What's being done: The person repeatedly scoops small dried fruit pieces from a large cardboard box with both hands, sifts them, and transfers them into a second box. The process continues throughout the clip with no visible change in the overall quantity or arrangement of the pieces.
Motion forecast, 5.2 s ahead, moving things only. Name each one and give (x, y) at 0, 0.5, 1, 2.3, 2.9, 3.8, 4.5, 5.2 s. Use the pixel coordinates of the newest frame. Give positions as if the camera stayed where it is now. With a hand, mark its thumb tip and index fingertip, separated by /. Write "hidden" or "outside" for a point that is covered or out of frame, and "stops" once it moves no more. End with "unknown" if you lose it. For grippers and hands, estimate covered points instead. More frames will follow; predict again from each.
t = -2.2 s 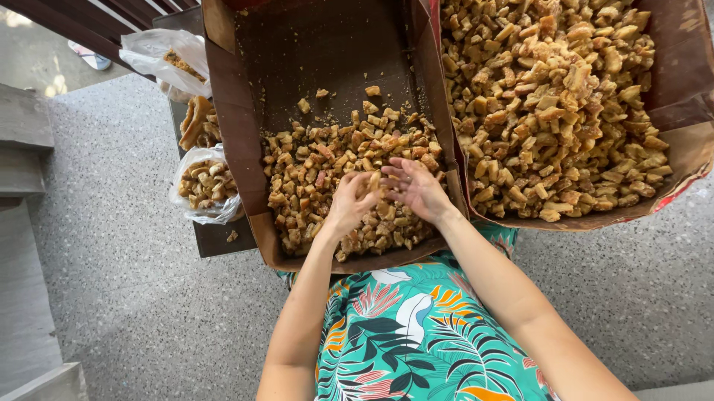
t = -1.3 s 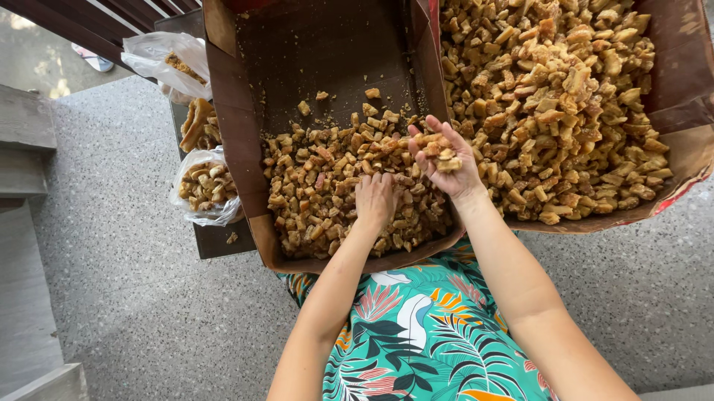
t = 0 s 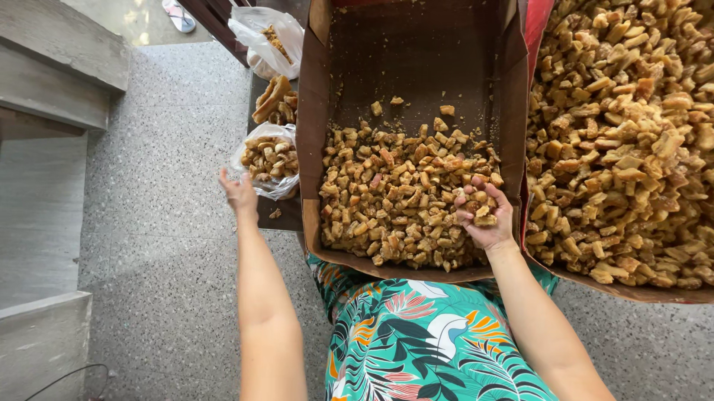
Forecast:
handful of golden dried pieces: (480, 204) (481, 204) (482, 203) (483, 202) (481, 201) (468, 201) (466, 200) (448, 196)
left hand: (248, 174)/(223, 167) (228, 188)/(217, 167) (287, 190)/(249, 157) (256, 194)/(228, 204) (229, 189)/(221, 178) (402, 198)/(388, 171) (412, 206)/(415, 185) (441, 169)/(441, 145)
right hand: (490, 187)/(479, 181) (492, 185)/(479, 180) (493, 185)/(479, 180) (496, 184)/(481, 176) (493, 185)/(478, 178) (487, 179)/(467, 172) (483, 176)/(462, 167) (469, 173)/(444, 165)

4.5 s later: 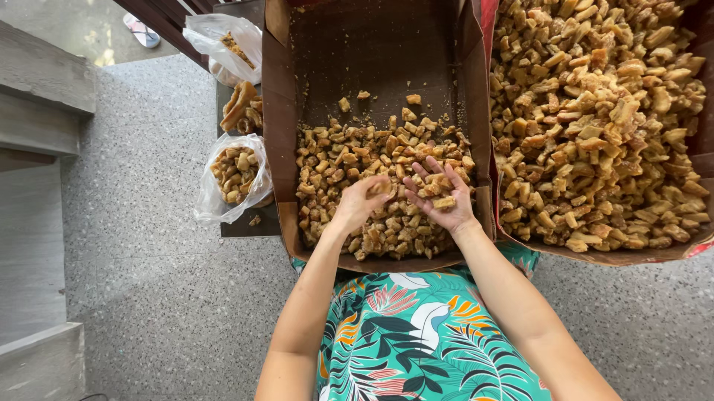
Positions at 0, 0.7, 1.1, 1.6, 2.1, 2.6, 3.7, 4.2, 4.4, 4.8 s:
handful of golden dried pieces: (436, 189) (417, 187) (536, 110) hidden hidden hidden hidden hidden hidden hidden
handful of golden dried pieces: hidden hidden hidden hidden hidden hidden (434, 185) (451, 182) stops
single pale dried piece: hidden hidden hidden hidden hidden hidden hidden hidden (406, 168) (266, 165)
left hand: (385, 201)/(386, 180) (405, 161)/(404, 138) (355, 183)/(353, 173) (413, 172)/(402, 140) (386, 205)/(380, 181) (373, 190)/(371, 175) (426, 162)/(432, 144) (407, 167)/(399, 163) (401, 175)/(400, 163) (272, 175)/(260, 169)
right hand: (449, 164)/(429, 158) (435, 163)/(411, 157) (553, 84)/(539, 83) (440, 134)/(446, 107) (418, 201)/(426, 166) (414, 200)/(422, 184) (453, 163)/(426, 165) (475, 164)/(456, 161) stops

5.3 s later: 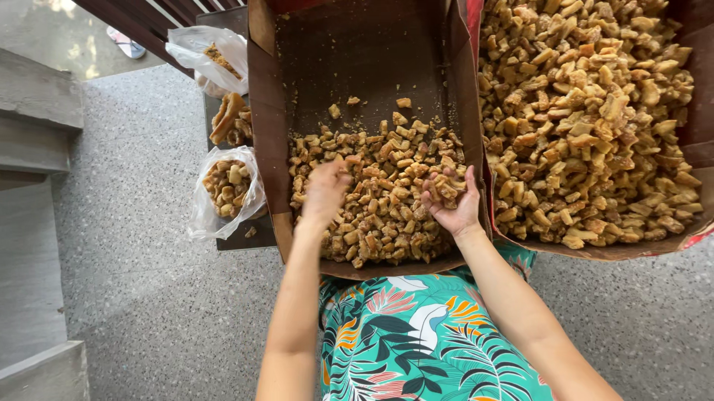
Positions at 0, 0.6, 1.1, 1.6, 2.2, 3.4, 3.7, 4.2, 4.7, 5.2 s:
handful of golden dried pieces: (447, 187) (441, 180) (438, 182) (441, 176) (443, 177) (575, 70) hidden hidden hidden hidden
left hand: (346, 179)/(348, 168) (379, 223)/(375, 198) (424, 208)/(448, 180) (435, 239)/(437, 202) (382, 209)/(387, 191) (357, 201)/(358, 187) (333, 181)/(333, 168) (387, 187)/(372, 166) (386, 222)/(378, 191) (379, 232)/(372, 196)
right hand: (474, 167)/(450, 173) (470, 164)/(443, 157) (467, 162)/(433, 158) (467, 156)/(446, 143) (465, 152)/(442, 144) (630, 48)/(594, 55) (577, 32)/(564, 36) (388, 207)/(392, 176) (390, 218)/(393, 191) (399, 243)/(395, 206)

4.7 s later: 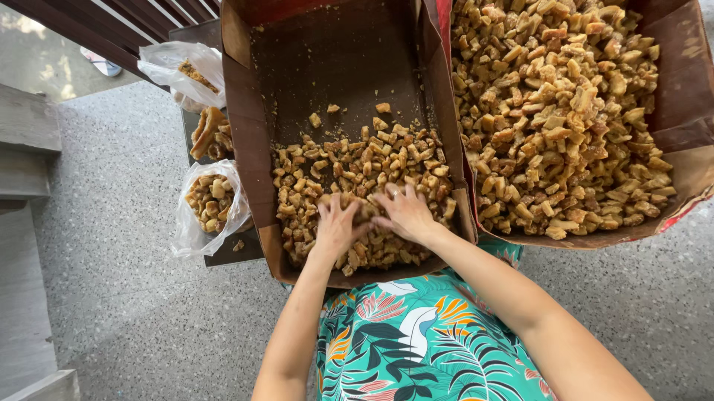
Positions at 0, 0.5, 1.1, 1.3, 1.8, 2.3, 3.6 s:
handful of golden dried pieces: hidden hidden (402, 185) (404, 196) (391, 198) (396, 193) (400, 194)
left hand: (370, 227)/(360, 197) (364, 237)/(355, 202) (354, 191)/(354, 170) (385, 198)/(392, 181) (376, 181)/(381, 158) (387, 183)/(394, 166) (386, 190)/(389, 172)
right hand: (375, 223)/(375, 195) (385, 246)/(378, 210) (418, 167)/(391, 166) (417, 166)/(384, 166) (411, 173)/(386, 172) (408, 174)/(387, 172) (410, 170)/(391, 165)

